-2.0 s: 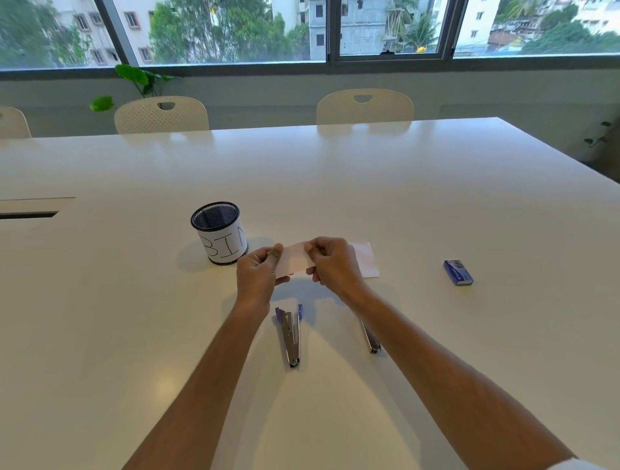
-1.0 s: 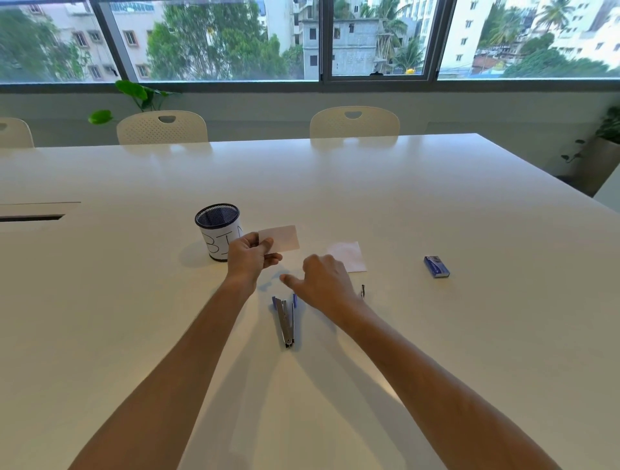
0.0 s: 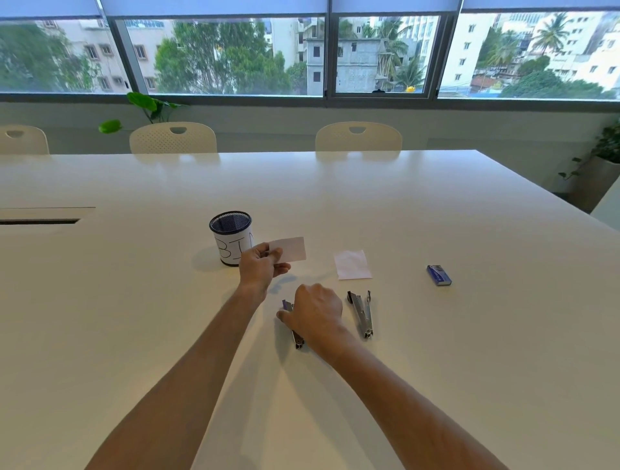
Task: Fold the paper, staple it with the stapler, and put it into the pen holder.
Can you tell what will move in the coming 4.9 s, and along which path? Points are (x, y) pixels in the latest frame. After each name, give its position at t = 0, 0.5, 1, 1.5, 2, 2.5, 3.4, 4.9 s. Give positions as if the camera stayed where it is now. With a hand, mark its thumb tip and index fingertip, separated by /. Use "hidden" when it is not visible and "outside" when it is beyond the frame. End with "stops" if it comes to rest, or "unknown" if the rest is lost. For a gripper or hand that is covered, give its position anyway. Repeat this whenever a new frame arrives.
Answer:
folded pale pink paper: (287, 250) (286, 248) (293, 249) (296, 244) (298, 237) (298, 239) (293, 248) (284, 261)
metal stapler with blue tips: (294, 326) (301, 289) (320, 248) (315, 237) (311, 243) (306, 242) (299, 250) (299, 323)
left hand: (279, 250)/(280, 247) (278, 249)/(280, 245) (283, 249)/(287, 248) (286, 243)/(292, 242) (291, 237)/(293, 236) (298, 241)/(299, 241) (295, 247)/(297, 249) (279, 263)/(283, 263)
right hand: (281, 306)/(301, 302) (291, 283)/(306, 299) (302, 247)/(317, 248) (307, 247)/(310, 222) (307, 253)/(311, 230) (305, 250)/(307, 231) (296, 247)/(302, 241) (288, 305)/(298, 285)

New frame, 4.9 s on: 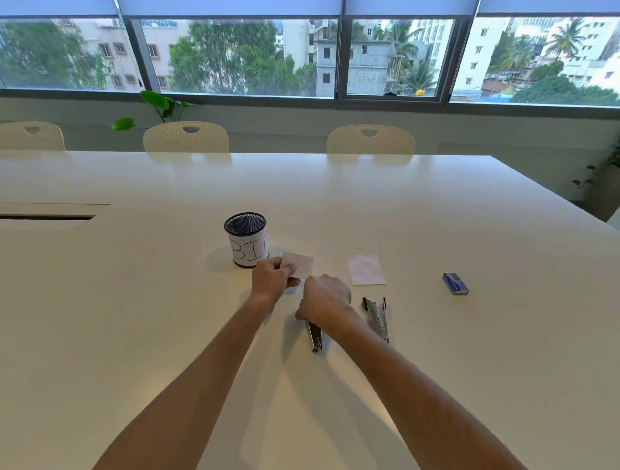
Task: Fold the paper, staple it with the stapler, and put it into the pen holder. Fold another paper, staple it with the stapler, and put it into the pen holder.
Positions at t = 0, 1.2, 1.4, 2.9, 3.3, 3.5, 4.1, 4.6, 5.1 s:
folded pale pink paper: (298, 265) (316, 257) (314, 256) (253, 216) (248, 226) (248, 228) (245, 230) hidden hidden
left hand: (294, 267)/(297, 267) (305, 259)/(302, 252) (302, 258)/(297, 247) (306, 266)/(305, 272) (300, 265)/(303, 263) (301, 263)/(303, 259) (312, 263)/(312, 263) (318, 263)/(317, 266) (340, 263)/(340, 262)
right hand: (303, 309)/(312, 290) (322, 256)/(315, 256) (324, 255)/(320, 254) (267, 209)/(259, 209) (257, 218)/(248, 222) (256, 220)/(247, 220) (300, 232)/(295, 224) (356, 287)/(373, 282) (361, 302)/(377, 296)

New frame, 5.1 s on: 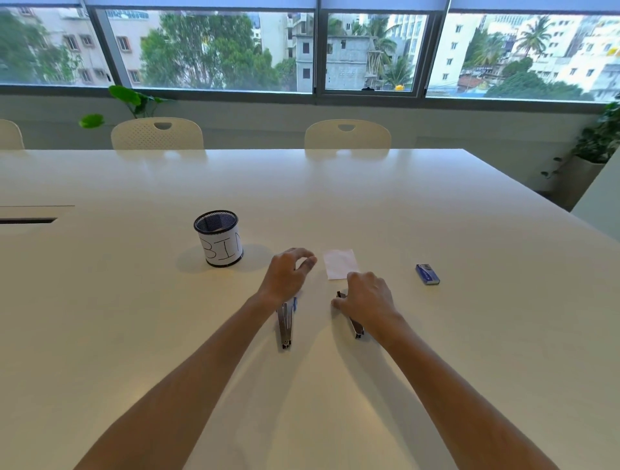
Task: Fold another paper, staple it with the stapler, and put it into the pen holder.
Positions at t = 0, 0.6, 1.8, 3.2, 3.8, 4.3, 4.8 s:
metal stapler with black tips: (352, 316) (330, 277) (305, 263) (343, 304) (343, 326) (342, 327) (338, 323)
left hand: (313, 258)/(314, 257) (322, 250)/(340, 257) (293, 243)/(304, 246) (330, 261)/(334, 264) (336, 288)/(337, 291) (340, 291)/(335, 291) (386, 271)/(384, 258)
right hand: (335, 296)/(350, 289) (328, 255)/(327, 251) (327, 268)/(333, 273) (340, 312)/(348, 312) (341, 332)/(355, 333) (338, 326)/(355, 331) (416, 282)/(412, 274)

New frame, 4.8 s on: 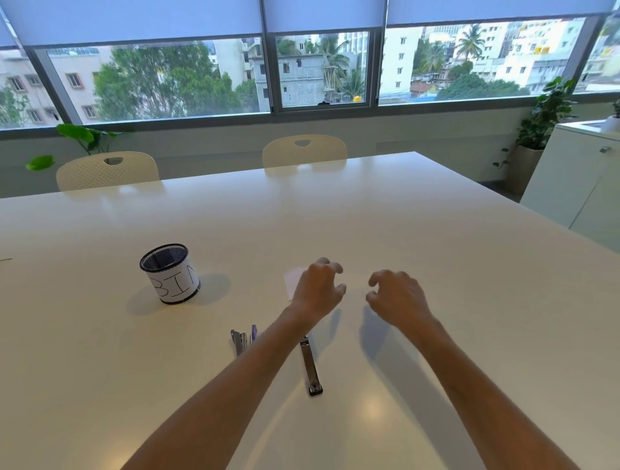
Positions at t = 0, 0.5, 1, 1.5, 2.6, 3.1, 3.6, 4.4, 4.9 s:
left hand: (342, 284)/(340, 270) (399, 287)/(399, 272) (398, 290)/(398, 285) (397, 304)/(397, 283) (395, 314)/(391, 295) (395, 312)/(393, 291) stops
right hand: (372, 291)/(369, 283) (417, 271)/(413, 263) (407, 256)/(405, 249) (387, 261)/(381, 261) (381, 264)/(377, 267) (385, 265)/(379, 268) (375, 265)/(377, 263) (382, 248)/(375, 246) (365, 264)/(374, 262)

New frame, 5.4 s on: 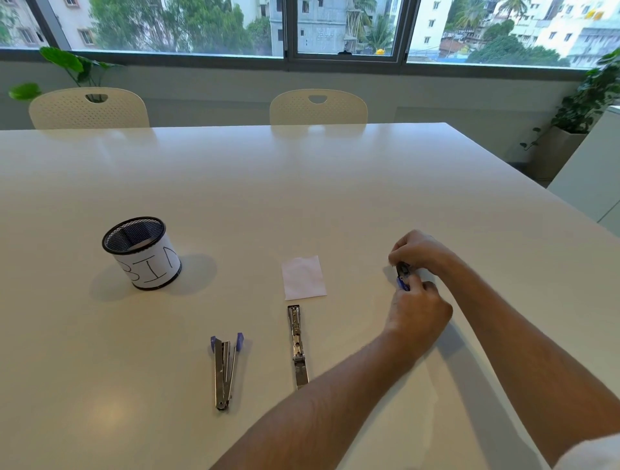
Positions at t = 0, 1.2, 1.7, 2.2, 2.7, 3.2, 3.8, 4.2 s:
small blue staple box: (403, 279) (402, 282) (402, 282) (402, 284) (406, 292) (410, 302) stops
left hand: (413, 326)/(412, 302) (410, 325)/(409, 303) (414, 318)/(415, 294) (420, 321)/(418, 293) (419, 305)/(417, 286) (344, 271)/(328, 261) (290, 314)/(289, 311) (308, 313)/(294, 323)
right hand: (393, 262)/(395, 266) (398, 273)/(398, 274) (404, 277)/(402, 279) (408, 278)/(404, 281) (413, 262)/(406, 258) (360, 276)/(366, 278) (324, 285)/(320, 285) (335, 283)/(329, 284)

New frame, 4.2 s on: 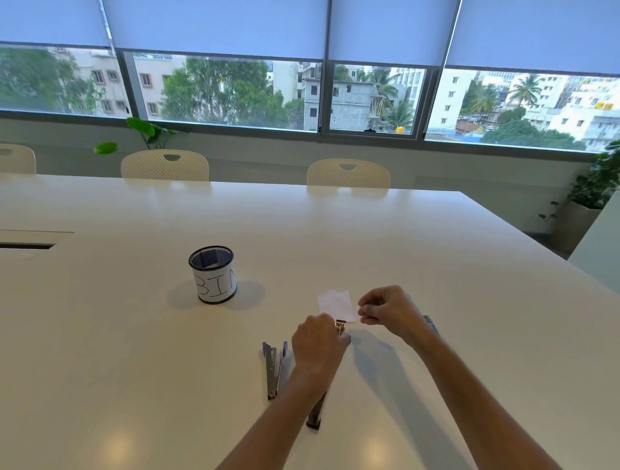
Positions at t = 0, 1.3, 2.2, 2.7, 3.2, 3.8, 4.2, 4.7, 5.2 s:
metal stapler with black tips: (326, 373) (331, 358) (332, 360) (333, 360) (335, 359) (336, 362) (341, 362) stops
strip of metal staples: (355, 322) (346, 300) (338, 315) (345, 310) (343, 311) stops
left hand: (341, 331)/(330, 337) (330, 324)/(340, 319) (335, 326)/(341, 321) (333, 334)/(339, 323) (339, 331)/(343, 323) (343, 339)/(352, 322) (349, 332)/(358, 319) (351, 313)/(358, 307) (349, 315)/(359, 304)
right hand: (364, 309)/(360, 308) (347, 302)/(342, 297) (342, 320)/(330, 317) (344, 322)/(332, 318) (341, 321)/(330, 320) (342, 324)/(341, 319) (341, 309)/(345, 301) (339, 303)/(336, 302) (339, 301)/(338, 299)

